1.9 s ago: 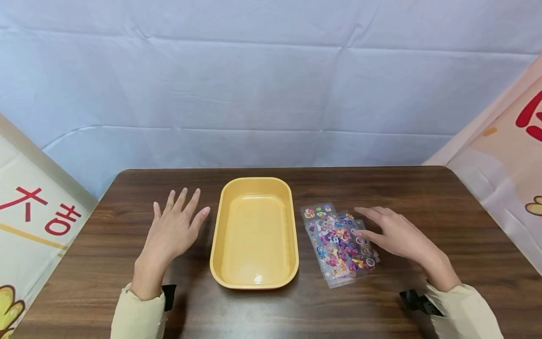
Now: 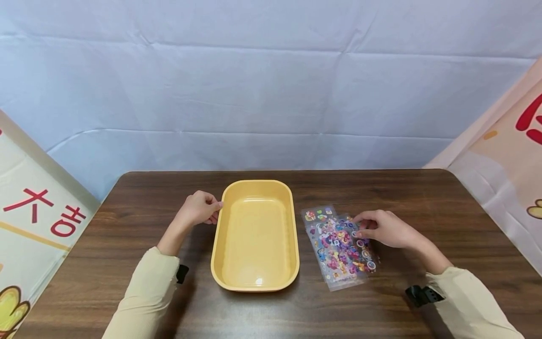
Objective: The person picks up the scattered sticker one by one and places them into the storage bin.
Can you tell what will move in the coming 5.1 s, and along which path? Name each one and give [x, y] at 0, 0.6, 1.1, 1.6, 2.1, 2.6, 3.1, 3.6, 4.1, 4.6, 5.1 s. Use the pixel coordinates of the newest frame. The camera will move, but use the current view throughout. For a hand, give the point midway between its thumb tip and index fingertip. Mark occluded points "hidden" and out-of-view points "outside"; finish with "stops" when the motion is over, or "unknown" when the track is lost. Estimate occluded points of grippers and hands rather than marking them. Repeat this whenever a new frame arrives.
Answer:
right hand: [360, 227] [360, 226] [359, 217] [356, 225] [359, 225] [357, 217] stops

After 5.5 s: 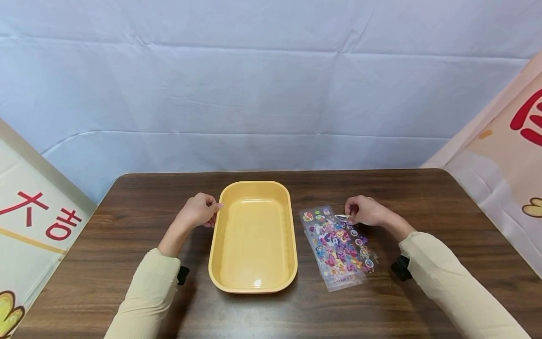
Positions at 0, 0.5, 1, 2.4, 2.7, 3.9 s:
clear sticker sheet with small ponies and round badges: [343, 246] [343, 246] [342, 244] [339, 244] [340, 243] [338, 236]
right hand: [354, 219] [353, 217] [354, 217] [360, 216] [361, 217] [368, 215]

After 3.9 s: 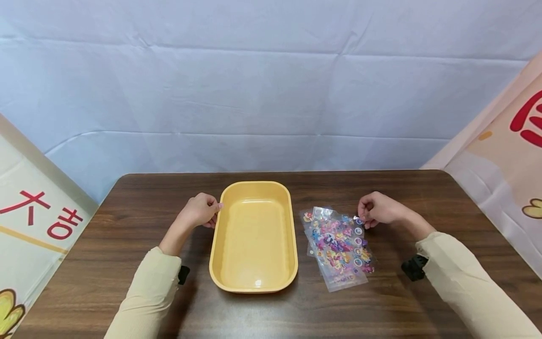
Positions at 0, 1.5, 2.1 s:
clear sticker sheet with small ponies and round badges: [338, 236] [341, 227] [343, 223]
right hand: [369, 216] [376, 209] [378, 203]

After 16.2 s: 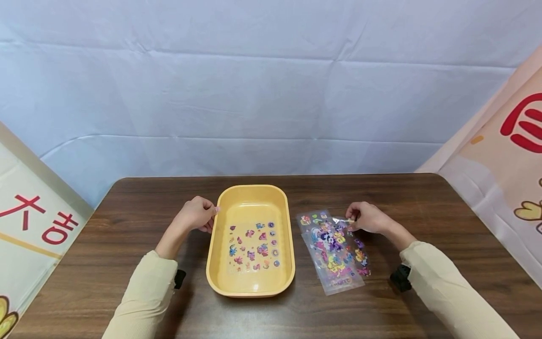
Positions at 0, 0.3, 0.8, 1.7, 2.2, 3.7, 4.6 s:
right hand: [354, 223] [353, 223] [352, 222] [355, 221] [359, 221] [365, 216] [366, 208]

